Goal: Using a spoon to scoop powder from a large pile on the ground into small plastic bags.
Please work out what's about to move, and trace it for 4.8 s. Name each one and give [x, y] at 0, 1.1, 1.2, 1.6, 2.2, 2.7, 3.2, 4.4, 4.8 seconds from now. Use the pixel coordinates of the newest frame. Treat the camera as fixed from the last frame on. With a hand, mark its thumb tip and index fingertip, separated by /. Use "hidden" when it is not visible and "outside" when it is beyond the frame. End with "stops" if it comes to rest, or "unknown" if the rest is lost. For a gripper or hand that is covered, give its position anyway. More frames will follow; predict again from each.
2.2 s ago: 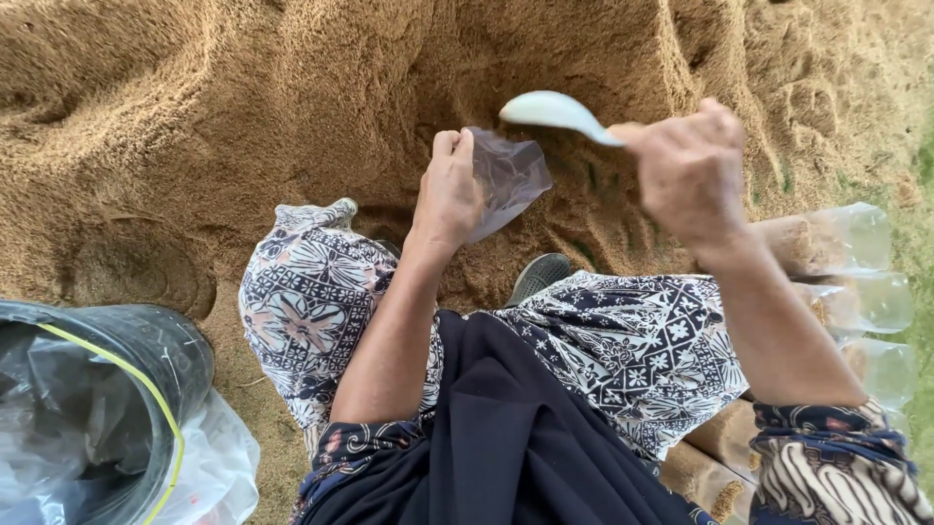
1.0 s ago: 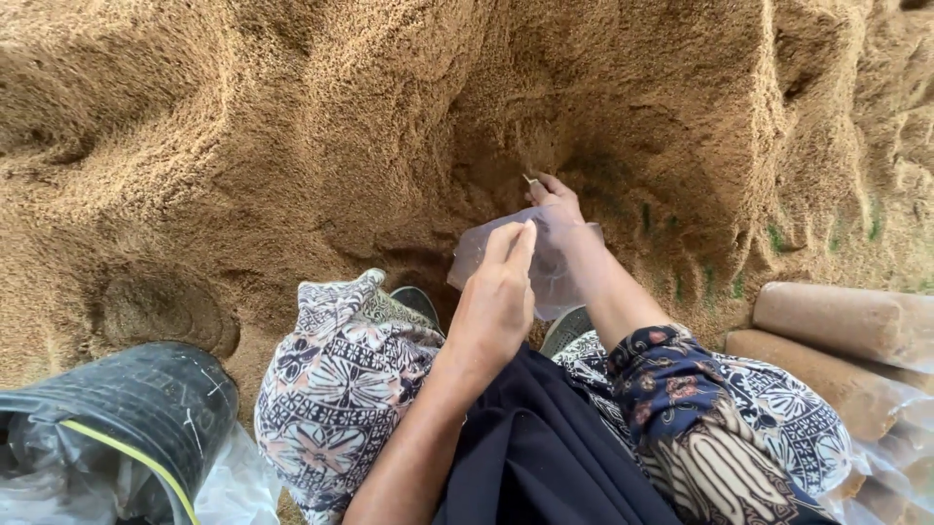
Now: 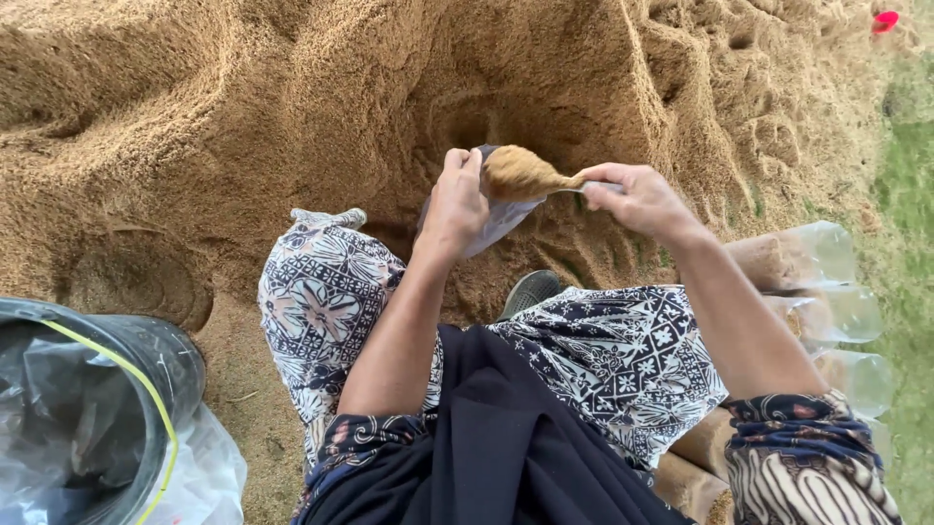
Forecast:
white plastic spoon: [543, 179] [520, 137] [503, 135] [511, 122] [553, 154] [520, 151] [529, 193] [553, 127] [528, 192]
small clear plastic bag: [496, 213] [493, 160] [494, 157] [501, 174] [498, 196] [497, 197] [492, 187] [501, 197] [495, 223]
left hand: [469, 199]/[476, 153] [486, 191]/[491, 137] [489, 188]/[495, 133] [481, 191]/[488, 142] [469, 200]/[472, 152] [459, 194]/[460, 153] [470, 214]/[483, 162] [471, 206]/[472, 157] [470, 207]/[471, 158]
right hand: [586, 193]/[573, 179] [531, 150]/[531, 142] [510, 144]/[509, 137] [522, 139]/[520, 133] [597, 166]/[587, 159] [580, 147]/[575, 159] [545, 200]/[546, 196] [586, 148]/[583, 139] [564, 201]/[558, 191]

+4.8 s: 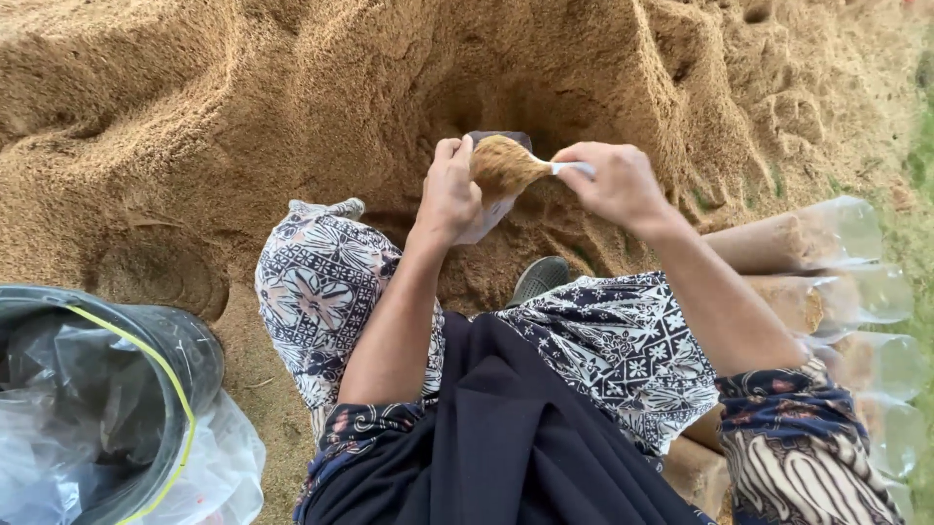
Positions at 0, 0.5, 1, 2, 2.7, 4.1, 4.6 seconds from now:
white plastic spoon: [522, 166] [560, 89] [521, 132] [543, 109] [555, 156] [479, 149] [503, 123]
small clear plastic bag: [492, 201] [494, 166] [493, 142] [493, 167] [494, 186] [485, 160] [494, 171]
right hand: [558, 174]/[552, 164] [615, 104]/[607, 103] [535, 145]/[535, 139] [583, 128]/[576, 118] [612, 145]/[600, 144] [494, 152]/[495, 150] [526, 134]/[523, 129]

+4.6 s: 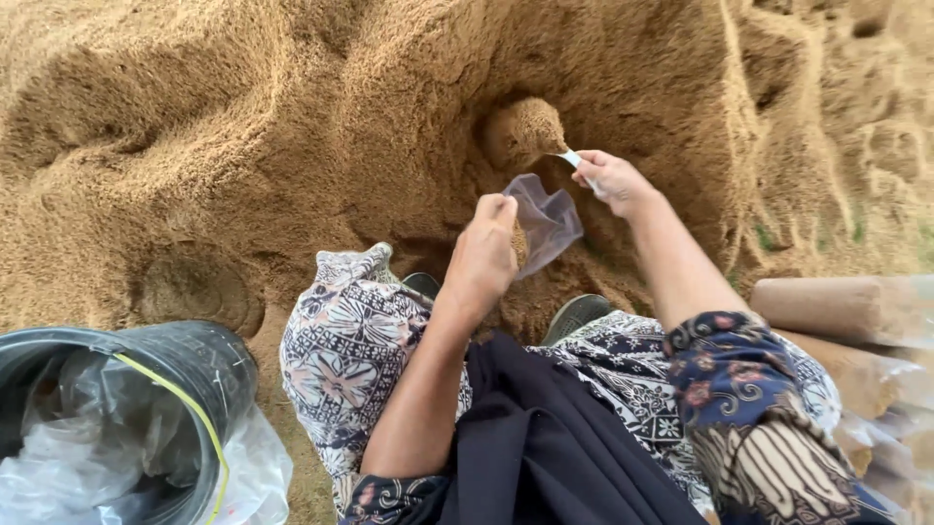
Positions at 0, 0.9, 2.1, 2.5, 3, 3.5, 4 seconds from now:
white plastic spoon: [552, 146] [599, 157] [545, 142] [583, 151] [543, 201] [621, 131] [538, 144]
small clear plastic bag: [537, 227] [530, 237] [540, 216] [534, 227] [531, 234] [535, 213] [536, 208]
left hand: [500, 245]/[514, 202] [491, 235]/[500, 196] [502, 232]/[512, 184] [494, 235]/[503, 185] [494, 239]/[494, 187] [502, 234]/[513, 184] [507, 220]/[513, 180]
right hand: [576, 161]/[574, 152] [676, 159]/[663, 163] [560, 154]/[556, 144] [632, 171]/[617, 155] [613, 207]/[601, 207] [650, 145]/[642, 134] [542, 147]/[541, 135]

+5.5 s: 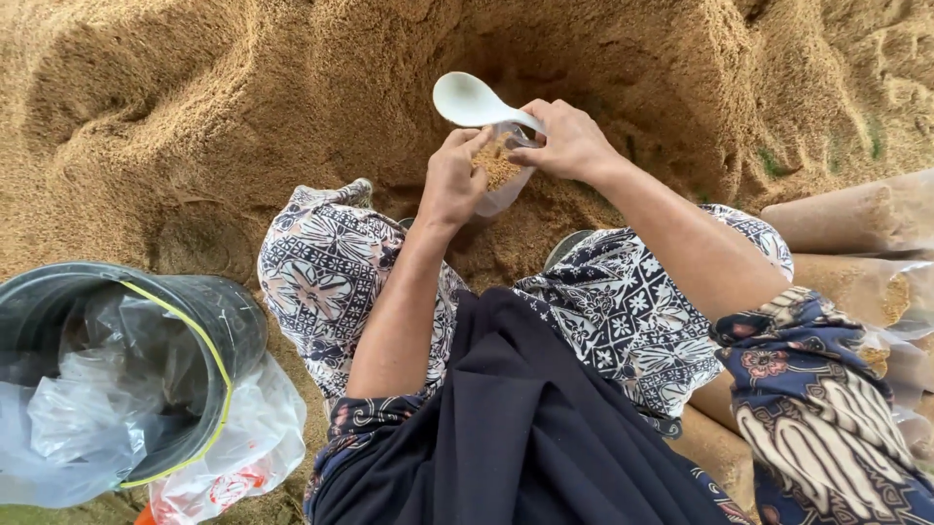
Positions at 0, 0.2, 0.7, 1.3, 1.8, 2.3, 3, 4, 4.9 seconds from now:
white plastic spoon: [480, 105] [493, 114] [523, 129] [538, 137] [495, 185] hidden hidden hidden [503, 137]
left hand: [480, 172]/[491, 129] [475, 170]/[489, 126] [480, 169]/[496, 165] [481, 163]/[451, 142] [477, 172]/[480, 182] [474, 174]/[479, 188] [479, 183]/[481, 192] [474, 153]/[467, 162] [473, 152]/[458, 118]
right hand: [515, 157]/[522, 124] [545, 143]/[535, 136] [574, 145]/[572, 151] [589, 138]/[591, 130] [505, 174]/[509, 165] [504, 170]/[515, 173] [513, 172]/[518, 176] [494, 159]/[505, 163] [554, 145]/[548, 126]

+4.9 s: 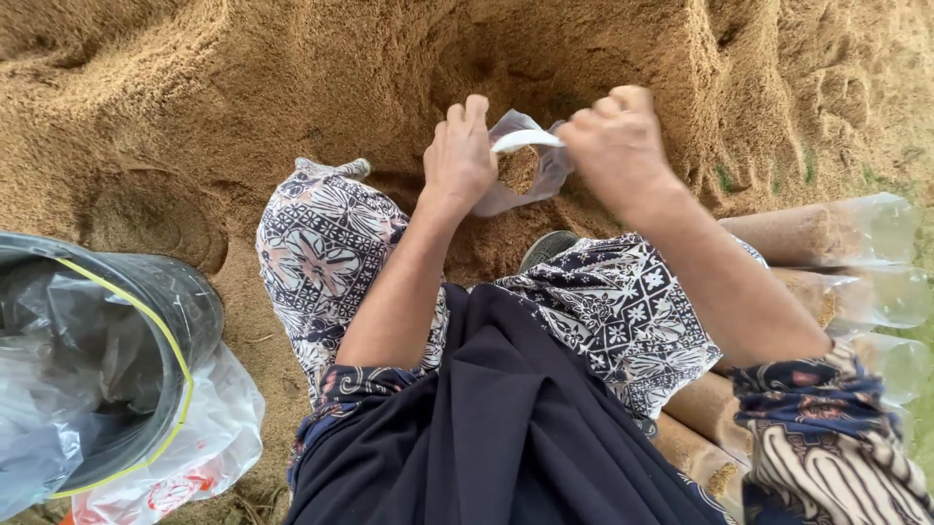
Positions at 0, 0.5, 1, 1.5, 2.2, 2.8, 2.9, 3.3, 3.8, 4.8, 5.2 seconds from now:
white plastic spoon: [527, 139] [560, 137] [547, 139] [562, 189] [522, 187] [496, 186] [492, 186] [559, 158] [554, 166] [564, 214] [532, 204]
small clear plastic bag: [522, 171] [529, 184] [529, 189] [505, 170] [509, 176] [507, 183] [505, 170] [511, 186] [514, 187] [503, 206] [508, 208]
left hand: [490, 150]/[480, 114] [493, 149]/[506, 153] [497, 184]/[503, 175] [492, 164]/[495, 102] [484, 160]/[490, 167] [484, 158]/[489, 164] [480, 152]/[485, 150] [486, 127]/[497, 139] [492, 151]/[493, 156] [506, 162]/[500, 158] [504, 154]/[497, 152]
right hand: [578, 153]/[574, 133] [575, 188]/[573, 179] [585, 176]/[592, 175] [619, 194]/[599, 175] [499, 183]/[508, 187] [508, 183]/[509, 186] [522, 192]/[513, 189] [573, 205]/[565, 198] [584, 187]/[565, 191] [605, 227]/[592, 210] [575, 220]/[560, 222]

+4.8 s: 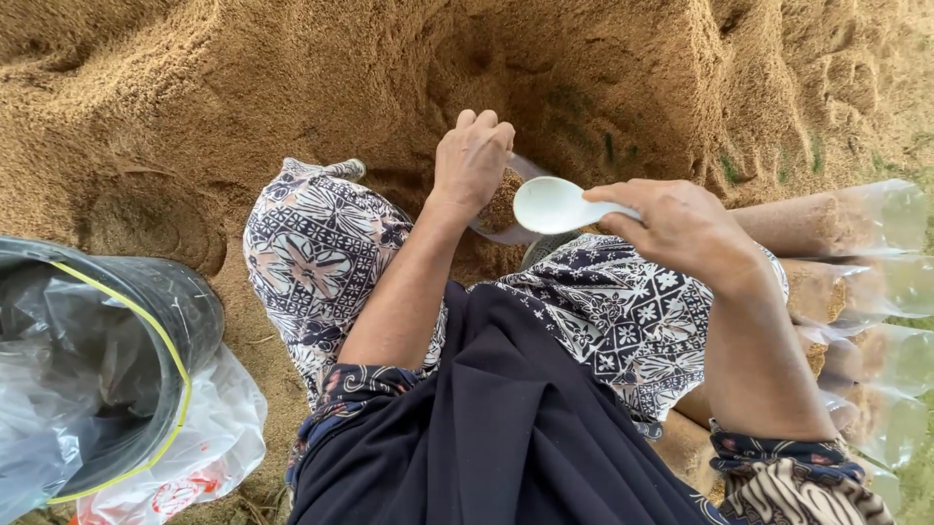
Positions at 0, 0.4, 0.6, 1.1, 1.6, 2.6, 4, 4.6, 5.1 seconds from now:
white plastic spoon: [565, 207] [532, 198] [497, 209] [542, 173] [540, 136] [497, 103] [528, 139] [588, 133] [479, 117]
small clear plastic bag: [504, 200] [508, 202] [510, 196] [507, 203] [522, 182] [504, 190] [505, 181] [498, 169] [501, 156]
left hand: [505, 154]/[499, 150] [503, 146]/[496, 144] [510, 150]/[499, 149] [476, 181]/[470, 153] [482, 155]/[496, 136] [480, 164]/[482, 119] [467, 169]/[474, 131] [460, 159]/[477, 137] [474, 150]/[481, 118]
right hand: [608, 219]/[593, 202] [577, 213]/[561, 216] [533, 213]/[526, 211] [585, 174]/[567, 159] [558, 152]/[555, 132] [505, 114]/[505, 91] [578, 143]/[555, 132] [589, 157]/[596, 136] [480, 119]/[485, 105]

